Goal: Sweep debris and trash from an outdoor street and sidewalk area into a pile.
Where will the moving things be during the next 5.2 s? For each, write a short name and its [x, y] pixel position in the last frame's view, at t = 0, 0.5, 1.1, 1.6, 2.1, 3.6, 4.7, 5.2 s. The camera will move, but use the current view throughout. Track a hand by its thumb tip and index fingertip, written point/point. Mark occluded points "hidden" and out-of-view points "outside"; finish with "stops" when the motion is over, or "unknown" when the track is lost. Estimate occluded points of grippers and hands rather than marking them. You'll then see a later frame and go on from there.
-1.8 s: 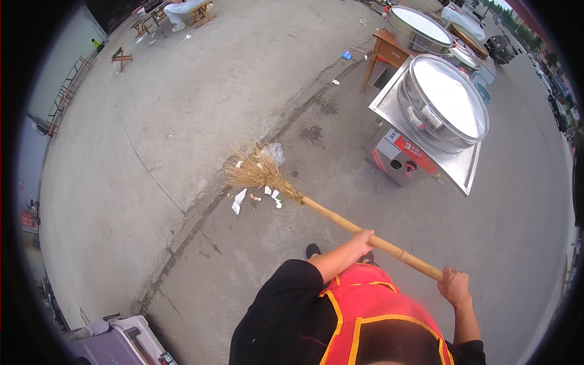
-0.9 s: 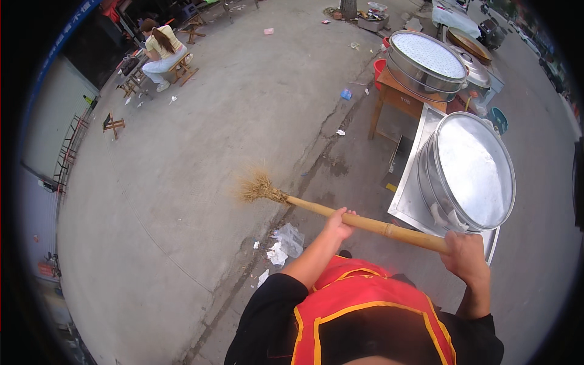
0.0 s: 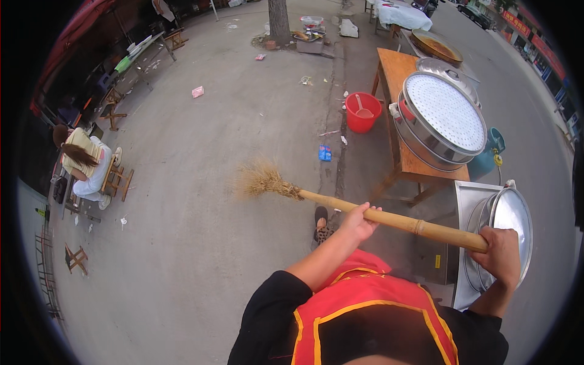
straw broom with bamboo handle: [338, 204] [292, 84] [291, 56] [263, 41] [279, 45] [248, 18] [249, 28] outside
red plastic bucket with pink scoop: [362, 112] [362, 112] [362, 112] [362, 112] [363, 126] [271, 35] [255, 36] [255, 36]
left hand: [367, 203]/[370, 206] [310, 102]/[312, 106] [284, 52]/[289, 53] [263, 38]/[265, 39] [275, 34]/[274, 35] [245, 18]/[247, 18] [249, 28]/[251, 28] outside
right hand: [476, 252]/[486, 244] [388, 95]/[397, 87] [357, 27]/[361, 33] [366, 122]/[366, 127] [368, 137]/[369, 143] [282, 37]/[282, 39] outside/[258, 1] outside

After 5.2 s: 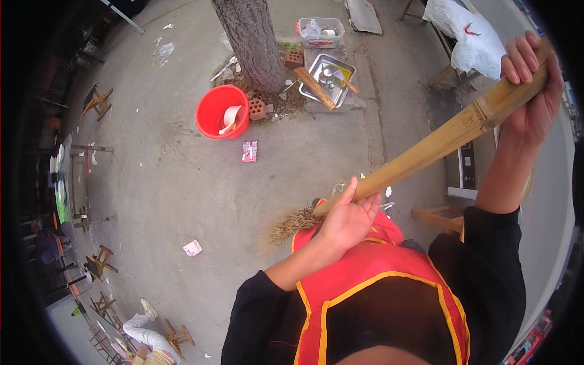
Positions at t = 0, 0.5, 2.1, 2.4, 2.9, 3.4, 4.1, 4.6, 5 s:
straw broom with bamboo handle: [365, 189] [425, 260] [371, 270] [383, 308] [395, 195] [388, 316] [363, 352] [350, 336] [344, 349]
left hand: [353, 181]/[365, 183] [436, 260]/[432, 262] [347, 262]/[346, 261] [353, 323]/[352, 321] [375, 188]/[373, 189] [358, 327]/[353, 326] [345, 340]/[345, 339] [332, 313]/[330, 312] [325, 331]/[321, 329]

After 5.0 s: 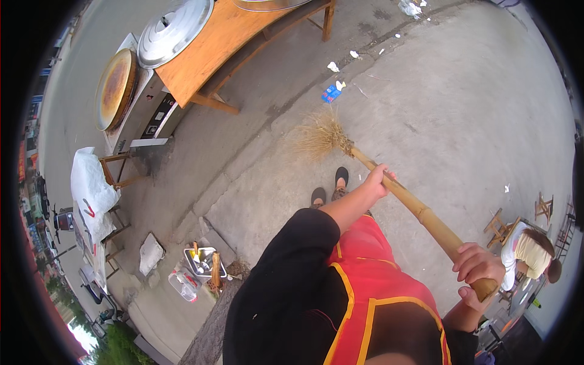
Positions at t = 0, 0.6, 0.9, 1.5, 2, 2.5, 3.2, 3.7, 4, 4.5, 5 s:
straw broom with bamboo handle: [379, 172] [419, 121] [457, 78] [459, 54] [486, 22] [476, 17] [463, 5] [492, 7] outside outside outside
blue and green snack wrapper: [331, 93] [331, 93] [432, 27] stops
left hand: [386, 165]/[386, 169] [411, 128]/[410, 130] [446, 90]/[445, 91] [448, 72]/[447, 73] [491, 38]/[491, 40] [467, 31]/[467, 31] [447, 17]/[447, 18] [499, 16]/[501, 19] [489, 8]/[489, 9] [475, 8]/[473, 9] outside
right hand: [462, 288]/[471, 282] [496, 160]/[502, 156] [507, 136]/[513, 132] [517, 66]/[519, 64] unknown

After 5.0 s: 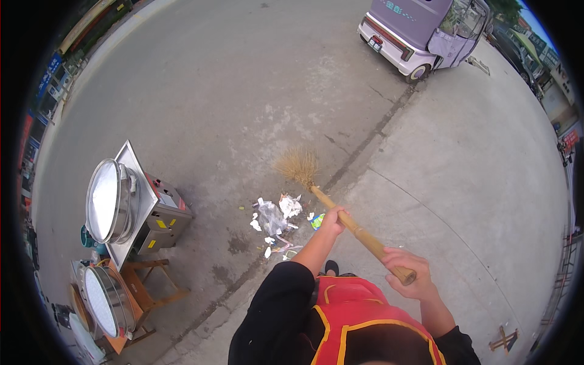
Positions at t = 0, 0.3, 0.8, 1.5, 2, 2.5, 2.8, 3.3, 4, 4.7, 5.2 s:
straw broom with bamboo handle: [333, 208] [341, 221] [393, 138] [394, 66] [375, 38] [364, 37] [359, 29] [340, 59] [331, 69] [358, 80] [333, 99]
left hand: [344, 209]/[343, 208] [351, 217]/[354, 219] [399, 150]/[399, 152] [400, 82]/[400, 84] [380, 52]/[380, 54] [366, 49]/[367, 50] [366, 34]/[366, 35] [342, 65]/[342, 67] [327, 72]/[327, 74] [343, 89]/[342, 91] [316, 111]/[316, 114]
right hand: [393, 274]/[393, 267] [447, 260]/[443, 253] [489, 190]/[486, 185] [451, 79]/[451, 79] [399, 42]/[399, 38] [403, 22]/[400, 22] [405, 13]/[404, 15] [372, 25]/[370, 26] [355, 22]/[352, 24] [332, 26]/[330, 29] [308, 33]/[306, 34]

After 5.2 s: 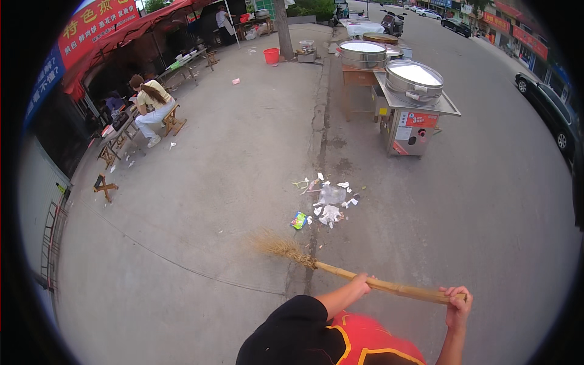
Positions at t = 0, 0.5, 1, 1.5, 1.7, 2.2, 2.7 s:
straw broom with bamboo handle: [351, 276] [363, 239] [300, 269] [283, 285] [299, 278] [333, 238] [389, 191]
left hand: [366, 275]/[365, 277] [396, 238]/[397, 241] [319, 249]/[322, 250] [281, 299]/[285, 295] [287, 298]/[287, 298] [322, 259]/[320, 260] [391, 207]/[388, 209]
right hand: [453, 300]/[453, 297] [492, 245]/[490, 241] [401, 184]/[398, 183] [311, 229]/[308, 224] [336, 230]/[336, 226] [574, 173]/[573, 188] [521, 145]/[518, 144]

